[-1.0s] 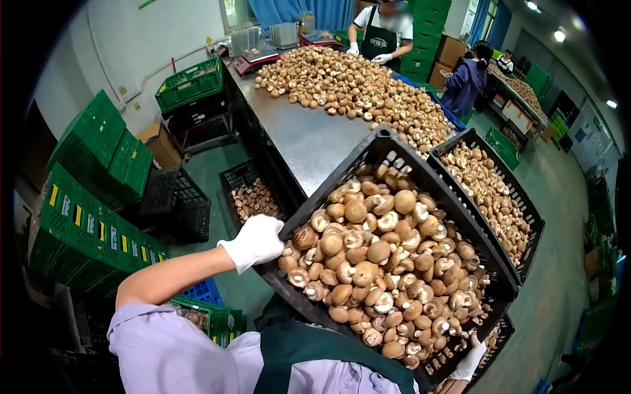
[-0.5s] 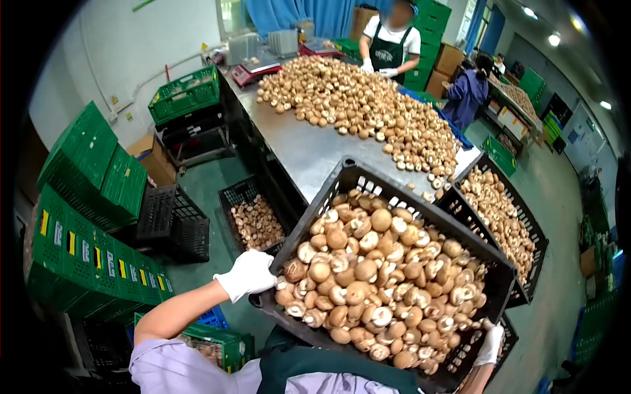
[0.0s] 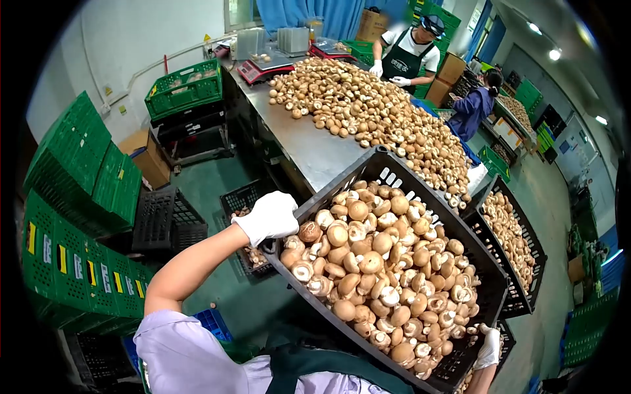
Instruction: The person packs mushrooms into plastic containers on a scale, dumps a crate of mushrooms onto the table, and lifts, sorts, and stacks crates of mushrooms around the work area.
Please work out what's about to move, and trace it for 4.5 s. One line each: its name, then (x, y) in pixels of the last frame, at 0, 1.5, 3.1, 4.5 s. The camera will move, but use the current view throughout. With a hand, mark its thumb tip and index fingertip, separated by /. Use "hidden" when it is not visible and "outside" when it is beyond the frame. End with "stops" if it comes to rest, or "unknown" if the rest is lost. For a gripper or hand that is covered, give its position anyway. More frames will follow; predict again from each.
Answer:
black crate full of mushrooms: (385, 271) (386, 203) (401, 205) (357, 160)
left hand: (294, 228)/(288, 218) (328, 126)/(316, 120) (203, 317)/(203, 322) (164, 221)/(171, 218)
right hand: (483, 322)/(478, 324) (470, 253)/(463, 256) (474, 256)/(469, 263) (358, 147)/(367, 147)

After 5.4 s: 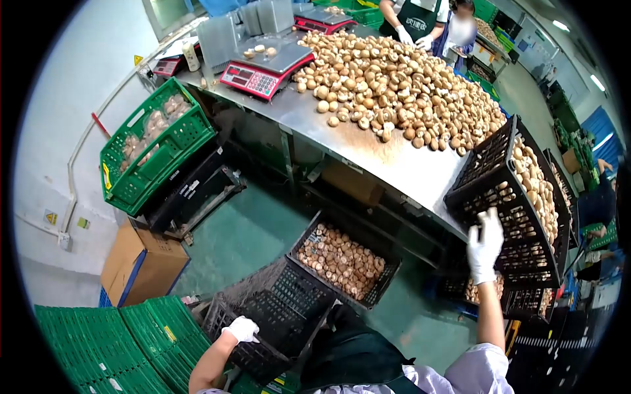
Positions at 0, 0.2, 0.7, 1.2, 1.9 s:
empty black plastic crate: (271, 317) (271, 317) (260, 326) (265, 299) (323, 245)
left hand: (257, 343)/(253, 334) (281, 339)/(273, 331) (271, 350)/(258, 343) (287, 344)/(268, 338) (321, 296)/(319, 295)
right hand: (478, 227)/(484, 214) (398, 279)/(401, 271) (331, 309)/(337, 319) (330, 307)/(331, 304) (363, 270)/(363, 264)

